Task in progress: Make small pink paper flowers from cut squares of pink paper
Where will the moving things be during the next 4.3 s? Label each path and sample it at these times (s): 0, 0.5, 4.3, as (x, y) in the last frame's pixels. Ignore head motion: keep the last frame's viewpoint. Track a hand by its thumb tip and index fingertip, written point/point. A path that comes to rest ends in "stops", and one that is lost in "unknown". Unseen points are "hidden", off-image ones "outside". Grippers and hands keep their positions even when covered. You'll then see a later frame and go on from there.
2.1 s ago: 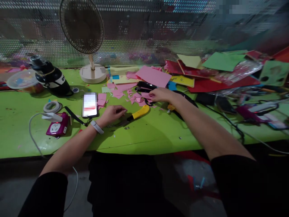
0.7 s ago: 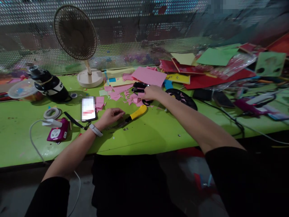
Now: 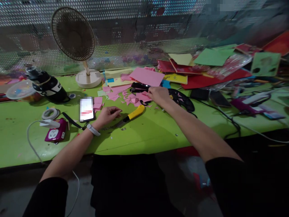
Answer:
right hand: (146, 93)/(149, 94) (150, 101)/(146, 98) (150, 99)/(149, 98)

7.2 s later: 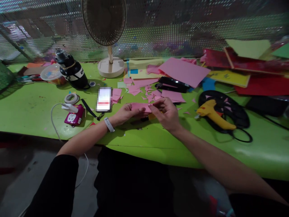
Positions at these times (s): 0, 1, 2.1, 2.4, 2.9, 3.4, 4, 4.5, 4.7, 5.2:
pink paper piece: (141, 108) (144, 107) (147, 105) (153, 95) (145, 110) (144, 108) (145, 110) (144, 112) (145, 112) (147, 112)
left hand: (145, 109)/(147, 110) (146, 112)/(145, 114) (143, 110)/(142, 112) (139, 98)/(141, 101) (142, 105)/(140, 109) (146, 112)/(144, 112) (147, 115)/(149, 115) (146, 117)/(149, 115) (146, 116)/(148, 116) (147, 116)/(145, 118)
right hand: (148, 107)/(154, 106) (146, 113)/(148, 113) (150, 110)/(154, 114) (155, 101)/(156, 107) (150, 114)/(144, 114) (147, 112)/(149, 113) (145, 113)/(148, 112) (144, 113)/(147, 113) (144, 113)/(147, 113) (148, 108)/(154, 111)

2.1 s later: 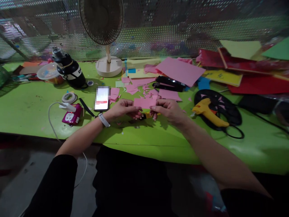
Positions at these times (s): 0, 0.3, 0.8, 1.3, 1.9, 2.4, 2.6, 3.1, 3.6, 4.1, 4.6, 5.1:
pink paper piece: (144, 104) (150, 94) (142, 108) (142, 107) (142, 109) (142, 111) (142, 111) (144, 111) (143, 114) (142, 111) (142, 114) (144, 117)
left hand: (141, 109)/(139, 111) (136, 97)/(139, 100) (140, 104)/(138, 108) (143, 110)/(141, 111) (144, 114)/(147, 113) (144, 115)/(146, 114) (144, 115)/(146, 114) (144, 115)/(142, 116) (146, 119)/(146, 121) (145, 116)/(143, 118) (144, 120)/(141, 121) (144, 118)/(139, 121)
right hand: (148, 109)/(151, 113) (152, 100)/(153, 106) (147, 113)/(141, 113) (145, 111)/(146, 112) (142, 112)/(145, 111) (142, 112)/(144, 112) (142, 112)/(144, 112) (145, 107)/(151, 110) (143, 112)/(149, 116) (142, 114)/(143, 119) (143, 114)/(148, 120) (145, 112)/(148, 119)

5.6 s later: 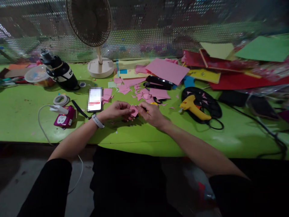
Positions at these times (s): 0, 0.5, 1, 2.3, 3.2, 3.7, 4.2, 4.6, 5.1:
pink paper piece: (134, 111) (119, 95) (129, 101) (129, 96) (133, 100) (126, 95) stops
black-handled scissors: (156, 99) (156, 99) (156, 100) (138, 107) (135, 111) (137, 100) (136, 105) stops
left hand: (136, 112)/(132, 115) (124, 93)/(122, 98) (130, 101)/(128, 105) (128, 98)/(127, 100) (131, 103)/(132, 104) (125, 95)/(126, 98) stops
right hand: (134, 108)/(139, 113) (165, 82)/(168, 87) (158, 105)/(159, 103) (139, 106)/(139, 108) (139, 115)/(136, 117) (137, 110)/(141, 108) (134, 115)/(138, 111) (133, 115)/(139, 111) (133, 113)/(139, 112)

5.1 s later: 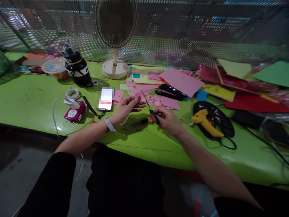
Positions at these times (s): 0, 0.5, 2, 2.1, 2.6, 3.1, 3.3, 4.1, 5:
pink paper piece: (140, 97) (142, 100) (139, 99) (139, 99) (134, 96) (136, 101) (137, 99) (137, 99) (146, 106)
black-handled scissors: (150, 109) (152, 110) (153, 109) (153, 109) (159, 102) (171, 97) (152, 103) (143, 103) (143, 103)
left hand: (141, 97)/(140, 101) (144, 100)/(141, 103) (140, 99)/(140, 100) (140, 98)/(140, 100) (132, 91)/(135, 97) (139, 103)/(139, 97) (140, 100)/(139, 91) (138, 101)/(138, 98) (146, 110)/(146, 103)
right hand: (147, 117)/(151, 117) (148, 117)/(154, 116) (151, 114)/(154, 117) (151, 114)/(154, 117) (155, 109)/(158, 110) (166, 100)/(169, 101) (151, 106)/(155, 108) (159, 104)/(158, 106) (146, 110)/(146, 97)

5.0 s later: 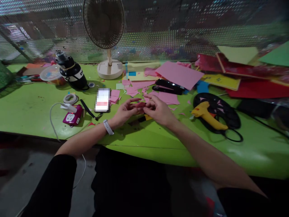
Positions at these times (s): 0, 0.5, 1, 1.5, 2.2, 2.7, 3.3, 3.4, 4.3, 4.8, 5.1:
pink paper piece: (140, 105) (138, 105) (143, 109) (143, 108) (143, 108) (143, 108) (145, 107) (145, 107) (137, 96) (140, 102) (141, 111)
yellow utility knife: (145, 118) (145, 118) (145, 118) (145, 118) (145, 118) (145, 118) (145, 118) (145, 118) (147, 117) (152, 99) (157, 101)
left hand: (141, 109)/(141, 101) (139, 103)/(140, 105) (141, 110)/(141, 109) (141, 109)/(139, 111) (142, 111)/(141, 110) (141, 110)/(139, 111) (141, 109)/(139, 110) (141, 109)/(139, 109) (132, 99)/(131, 100) (136, 104)/(134, 105) (138, 111)/(136, 112)
right hand: (140, 108)/(141, 95) (140, 106)/(142, 103) (145, 109)/(142, 103) (145, 109)/(142, 103) (144, 109)/(142, 104) (145, 109)/(143, 103) (145, 108)/(143, 103) (145, 108)/(143, 103) (152, 120)/(146, 118) (152, 101)/(150, 97) (197, 107)/(196, 100)

